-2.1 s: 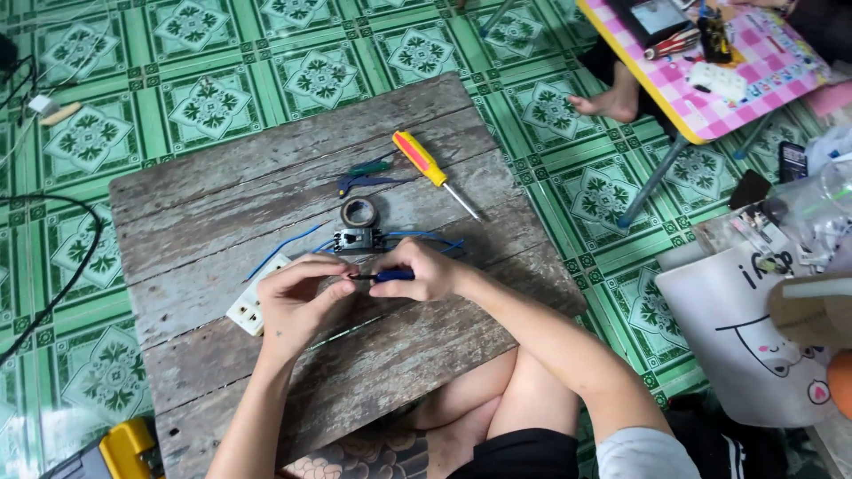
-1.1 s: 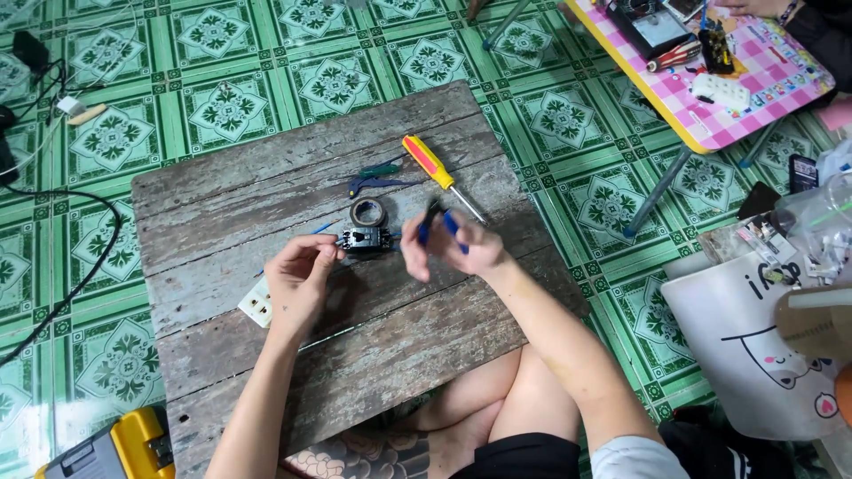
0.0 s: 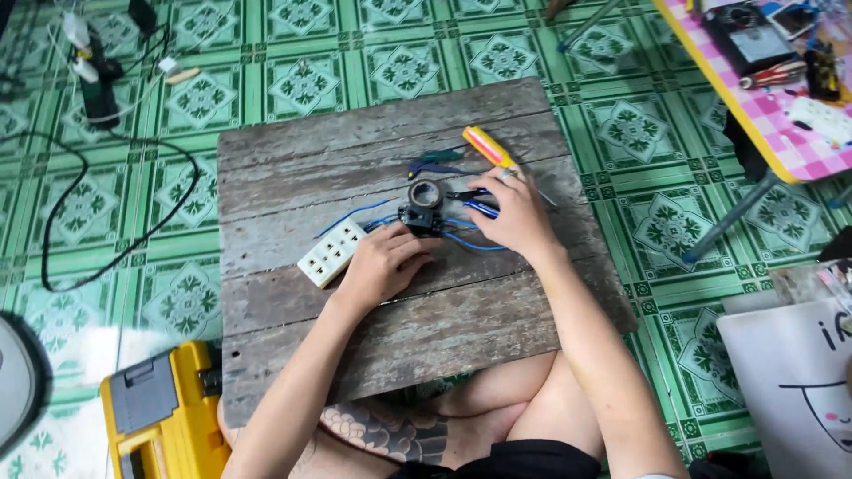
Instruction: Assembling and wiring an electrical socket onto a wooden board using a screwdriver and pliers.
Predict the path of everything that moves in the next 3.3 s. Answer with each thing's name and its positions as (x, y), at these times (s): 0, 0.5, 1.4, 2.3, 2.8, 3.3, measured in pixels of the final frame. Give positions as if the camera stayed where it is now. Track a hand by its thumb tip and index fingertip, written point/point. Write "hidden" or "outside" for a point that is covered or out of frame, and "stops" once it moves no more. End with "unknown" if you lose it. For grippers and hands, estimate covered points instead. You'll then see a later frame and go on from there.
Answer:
black breaker switch with blue wires: (421, 221) (406, 224) (407, 226) (413, 240) (411, 248) (411, 254)
left hand: (429, 249)/(434, 247) (424, 264)/(426, 257) (405, 248)/(417, 220) (415, 242)/(409, 220) (415, 260)/(390, 241) (415, 266)/(389, 247)
right hand: (469, 213)/(469, 190) (460, 214)/(460, 196) (455, 213)/(453, 196) (449, 243)/(449, 240) (457, 223)/(456, 215) (465, 220)/(458, 209)

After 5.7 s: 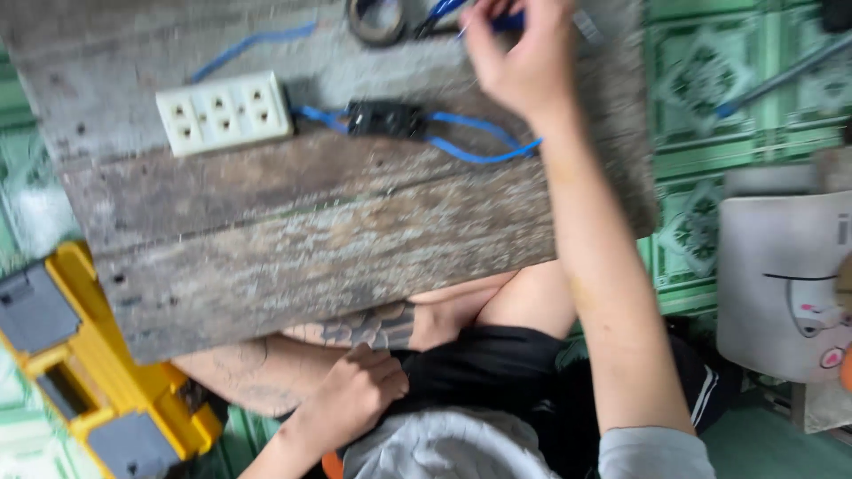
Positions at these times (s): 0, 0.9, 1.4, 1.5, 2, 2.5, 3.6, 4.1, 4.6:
left hand: (399, 390)/(396, 387) (373, 84)/(382, 93) (399, 100)/(397, 99) (405, 105)/(402, 102) (393, 100)/(402, 90) (432, 148)/(427, 104) (404, 143)/(371, 94) (406, 144)/(372, 99) (400, 143)/(367, 129)
right hand: (469, 6)/outside (474, 35)/(458, 30) (420, 102)/(413, 100) (418, 100)/(419, 104) outside (473, 28)/(464, 11) (476, 53)/(466, 34) outside outside

